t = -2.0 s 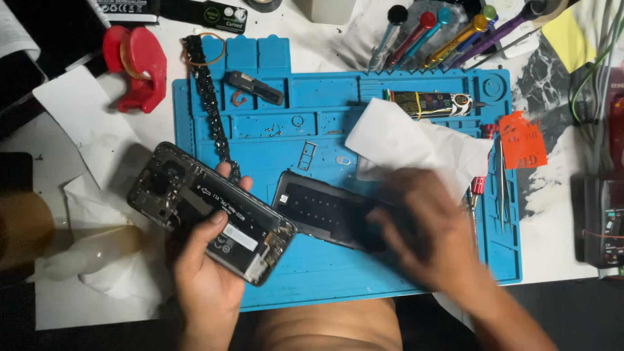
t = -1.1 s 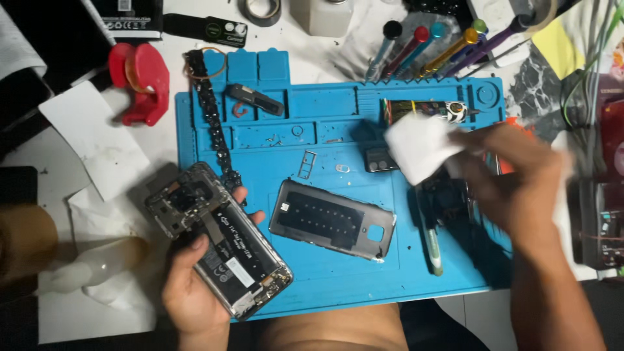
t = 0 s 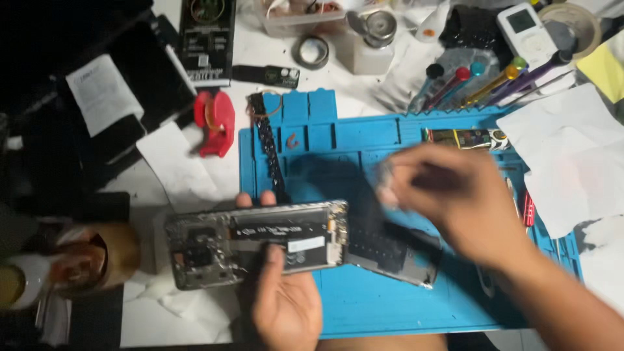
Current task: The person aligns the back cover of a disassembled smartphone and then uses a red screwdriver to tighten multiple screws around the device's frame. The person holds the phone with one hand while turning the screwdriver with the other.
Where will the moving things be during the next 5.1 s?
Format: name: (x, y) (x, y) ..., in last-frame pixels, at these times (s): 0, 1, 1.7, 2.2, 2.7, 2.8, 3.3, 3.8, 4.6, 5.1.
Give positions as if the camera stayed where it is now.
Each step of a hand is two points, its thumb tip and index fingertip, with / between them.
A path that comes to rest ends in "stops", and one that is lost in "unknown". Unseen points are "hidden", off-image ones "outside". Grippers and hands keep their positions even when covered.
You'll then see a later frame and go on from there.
opened smartphone with exposed battery: (257, 245) (281, 259) (310, 255) (462, 283) (426, 232) (423, 232) (415, 229) (424, 234) (419, 234) (416, 239)
small black phone speaker cover: (384, 185) (374, 230) (413, 228) (474, 243) hidden hidden hidden hidden hidden hidden
left hand: (271, 251)/(234, 209) (305, 267)/(250, 233) (281, 281)/(268, 245) (442, 284)/(448, 262) (403, 222)/(404, 218) (404, 217)/(411, 200) (396, 223)/(402, 199) (403, 234)/(405, 205) (394, 229)/(403, 211) (396, 230)/(404, 211)
right hand: (370, 191)/(375, 184) (370, 228)/(378, 229) (403, 244)/(413, 219) (472, 253)/(482, 236) (457, 228)/(473, 202) (451, 226)/(466, 201) (450, 233)/(462, 226) (463, 236)/(472, 238) (462, 226)/(473, 228) (443, 228)/(447, 212)

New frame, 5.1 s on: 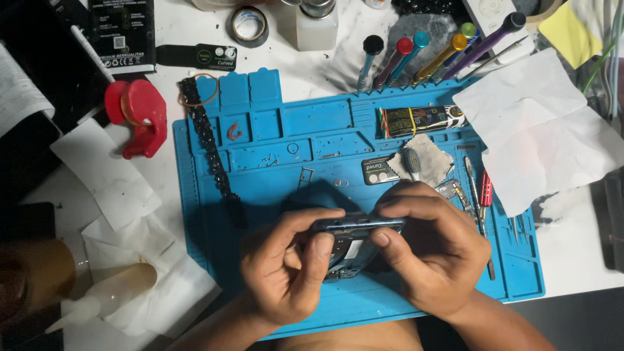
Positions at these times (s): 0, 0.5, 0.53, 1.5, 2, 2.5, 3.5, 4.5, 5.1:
opened smartphone with exposed battery: (351, 246) (349, 244) (349, 244) (348, 240) (379, 242) (484, 235) (370, 261) (363, 251) (363, 247)
small black phone speaker cover: hidden hidden hidden (360, 212) (395, 198) (530, 185) hidden (369, 208) (365, 209)
left hand: (326, 240)/(339, 215) (322, 235)/(335, 215) (322, 234)/(335, 215) (316, 230)/(341, 201) (310, 180)/(323, 185) (342, 210)/(337, 194) (362, 232)/(369, 213) (343, 219)/(357, 198) (335, 221)/(352, 203)
right hand: (379, 232)/(386, 212) (377, 229)/(378, 211) (377, 228)/(379, 211) (381, 214)/(384, 201) (422, 204)/(424, 186) (568, 200)/(558, 181) (379, 230)/(383, 216) (397, 206)/(417, 165) (388, 205)/(383, 187)

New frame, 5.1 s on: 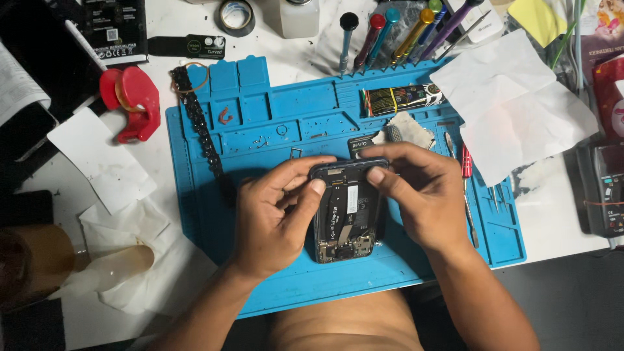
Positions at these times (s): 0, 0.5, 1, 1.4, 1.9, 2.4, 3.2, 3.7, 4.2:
opened smartphone with exposed battery: (348, 210) (341, 218) (323, 275) (314, 286) (309, 286) (367, 288) (415, 291) (340, 284) (339, 283)
white tissue sheet: (512, 105) (512, 105) (512, 105) (512, 105) (486, 81) (480, 86) (468, 114) (451, 124) (451, 124)
small black phone speaker cover: (348, 174) (345, 181) (312, 215) (295, 229) (294, 232) (370, 236) (424, 239) (328, 230) (328, 230)
red precision screwdriver: (466, 161) (466, 161) (466, 161) (475, 146) (488, 123) (469, 134) (579, 115) (363, 127) (348, 134)
left hand: (319, 182)/(335, 167) (319, 181)/(330, 170) (300, 220)/(326, 189) (286, 231)/(309, 202) (290, 233)/(308, 203) (371, 236)/(398, 211) (427, 240)/(453, 219) (323, 229)/(336, 195) (322, 229)/(336, 195)
right hand: (370, 170)/(365, 155) (366, 178)/(364, 169) (338, 225)/(331, 203) (454, 167)/(480, 140) (469, 147)/(503, 79) (450, 164)/(481, 104) (545, 156)/(592, 71) (340, 154)/(371, 76) (332, 158)/(353, 89)

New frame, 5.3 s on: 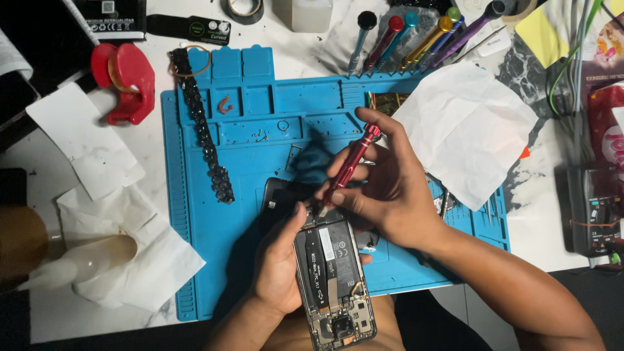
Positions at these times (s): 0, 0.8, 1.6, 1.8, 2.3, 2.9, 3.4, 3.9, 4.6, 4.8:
red precision screwdriver: (349, 168) (347, 171) (347, 172) (346, 173) (346, 174) (340, 209) (330, 207) (331, 211) stops
left hand: (302, 205)/(344, 198) (306, 207)/(347, 198) (306, 207)/(348, 194) (307, 206)/(347, 192) (306, 206)/(348, 195) (310, 212)/(333, 204) (309, 206)/(341, 212) (309, 214)/(318, 206) (306, 206)/(333, 211) (306, 207)/(339, 198)
right hand: (334, 199)/(357, 115) (333, 201)/(354, 120) (335, 200)/(353, 120) (333, 201)/(352, 121) (332, 203)/(354, 122) (337, 224)/(347, 179) (316, 233)/(326, 174) (319, 233)/(303, 208) (326, 230)/(319, 190) (324, 233)/(328, 185)

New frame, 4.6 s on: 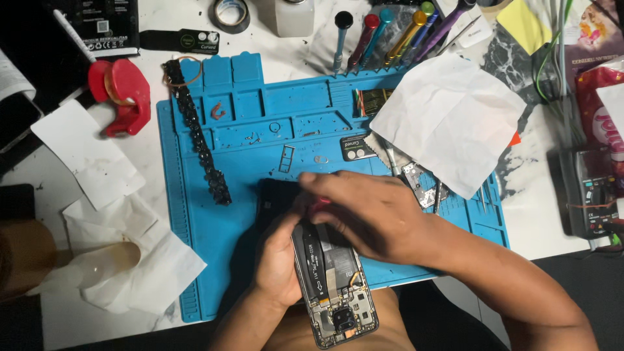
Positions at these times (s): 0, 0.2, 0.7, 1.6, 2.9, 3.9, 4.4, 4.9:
opened smartphone with exposed battery: (333, 277) (332, 277) (330, 278) (331, 279) (329, 276) (330, 278) (319, 275) (303, 267)
red precision screwdriver: (320, 204) (320, 202) hidden hidden hidden hidden hidden (396, 180)
left hand: (301, 200)/(328, 204) (301, 201)/(333, 191) (301, 205)/(314, 228) (302, 209)/(321, 216) (304, 209)/(327, 218) (305, 206)/(338, 207) (317, 235)/(324, 186) (314, 230)/(335, 196)
right hand: (316, 219)/(306, 179) (315, 222)/(314, 174) (311, 232)/(299, 189) (313, 233)/(303, 196) (333, 219)/(311, 197) (352, 227)/(320, 220) (405, 187)/(406, 171) (382, 190)/(413, 162)

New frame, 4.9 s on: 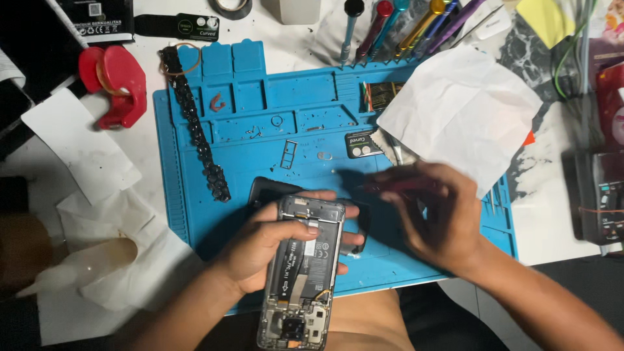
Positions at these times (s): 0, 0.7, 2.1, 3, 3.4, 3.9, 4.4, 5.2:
opened smartphone with exposed battery: (303, 273) (300, 267) (296, 263) (297, 265) (300, 264) (303, 270) (297, 266) (297, 266)
small black phone speaker cover: (313, 210) (306, 205) (300, 203) (299, 203) (301, 202) (300, 204) (294, 201) (293, 201)
red precision screwdriver: (402, 185) (350, 126) (340, 148) (344, 175) (348, 186) (355, 191) stops
left hand: (315, 235)/(337, 199) (312, 228)/(336, 197) (306, 225)/(334, 185) (306, 223)/(323, 192) (312, 223)/(330, 197) (310, 239)/(327, 184) (296, 245)/(324, 178) (296, 247)/(326, 181)
right hand: (386, 194)/(420, 168) (339, 134)/(368, 102) (334, 156)/(345, 107) (340, 188)/(340, 154) (366, 196)/(351, 188) (368, 193)/(387, 188) (353, 204)/(377, 189) (346, 225)/(358, 174)

